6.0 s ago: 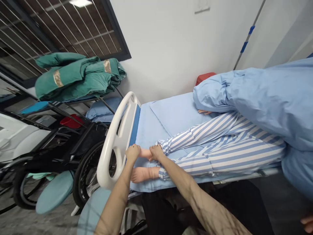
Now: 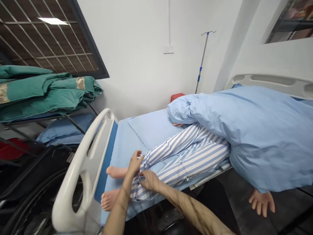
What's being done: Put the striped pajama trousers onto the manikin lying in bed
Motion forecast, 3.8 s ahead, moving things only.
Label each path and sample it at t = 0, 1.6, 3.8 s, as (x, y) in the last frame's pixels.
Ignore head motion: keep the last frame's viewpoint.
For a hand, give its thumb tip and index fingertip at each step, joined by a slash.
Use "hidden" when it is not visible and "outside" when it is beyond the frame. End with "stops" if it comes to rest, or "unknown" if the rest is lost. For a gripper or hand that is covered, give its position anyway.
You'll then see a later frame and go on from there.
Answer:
left hand: (142, 156)/(142, 154) (141, 148)/(144, 153) (157, 139)/(160, 142)
right hand: (141, 182)/(139, 178) (145, 150)/(147, 154) (159, 137)/(160, 139)

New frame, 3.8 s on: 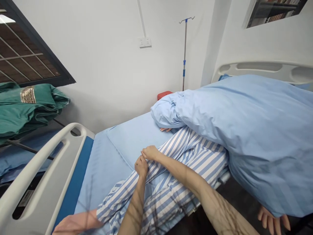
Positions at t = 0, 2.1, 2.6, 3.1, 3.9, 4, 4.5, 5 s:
blue and white striped pajama trousers: (176, 173) (176, 173) (178, 173) (180, 167) (182, 167) (184, 168) (181, 168) (183, 170)
left hand: (140, 156)/(145, 159) (159, 141)/(163, 146) (166, 136)/(169, 139) (165, 136)/(169, 140) (171, 132)/(175, 136) (168, 134)/(172, 139) (109, 186)/(114, 190) (113, 186)/(116, 187)
right hand: (142, 154)/(145, 155) (164, 135)/(165, 141) (167, 132)/(168, 138) (171, 130)/(174, 135) (179, 123)/(177, 129) (178, 125)/(177, 130) (179, 125)/(177, 130) (133, 170)/(137, 175)

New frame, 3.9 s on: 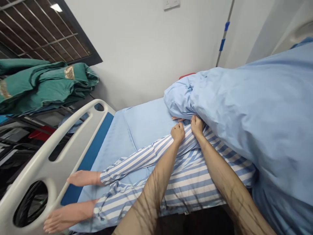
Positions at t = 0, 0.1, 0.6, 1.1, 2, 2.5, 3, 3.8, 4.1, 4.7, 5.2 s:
blue and white striped pajama trousers: (183, 166) (185, 169) (181, 168) (182, 171) (169, 174) (168, 175) (173, 172) (170, 170) (171, 171) (169, 173) (172, 170)
left hand: (180, 124)/(184, 130) (175, 125)/(178, 132) (111, 160)/(115, 166) (115, 162)/(119, 163) (119, 157)/(125, 160) (120, 156)/(120, 164) (125, 153)/(127, 159) (131, 148)/(132, 155) (133, 148)/(133, 156) (142, 142)/(143, 149) (146, 144)/(147, 150)
right hand: (193, 115)/(188, 121) (191, 117)/(188, 123) (192, 118)/(189, 123) (131, 154)/(133, 159) (115, 154)/(119, 162) (120, 153)/(125, 160) (122, 151)/(124, 158) (132, 146)/(134, 154) (133, 146)/(136, 153) (144, 140)/(145, 148) (151, 139)/(152, 145)

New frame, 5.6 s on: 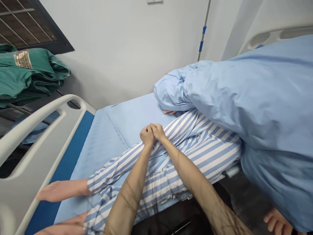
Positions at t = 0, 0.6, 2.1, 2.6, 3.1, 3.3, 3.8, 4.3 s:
blue and white striped pajama trousers: (171, 160) (172, 159) (173, 156) (173, 156) (177, 153) (179, 154) (181, 155) (178, 154)
left hand: (147, 127)/(151, 133) (151, 130)/(155, 135) (168, 116)/(172, 121) unknown
right hand: (150, 123)/(152, 131) (156, 123)/(158, 130) (169, 109)/(171, 116) (171, 110)/(169, 118) (179, 103)/(176, 110) (182, 102)/(178, 110) (180, 106)/(178, 112) (179, 106)/(180, 114)

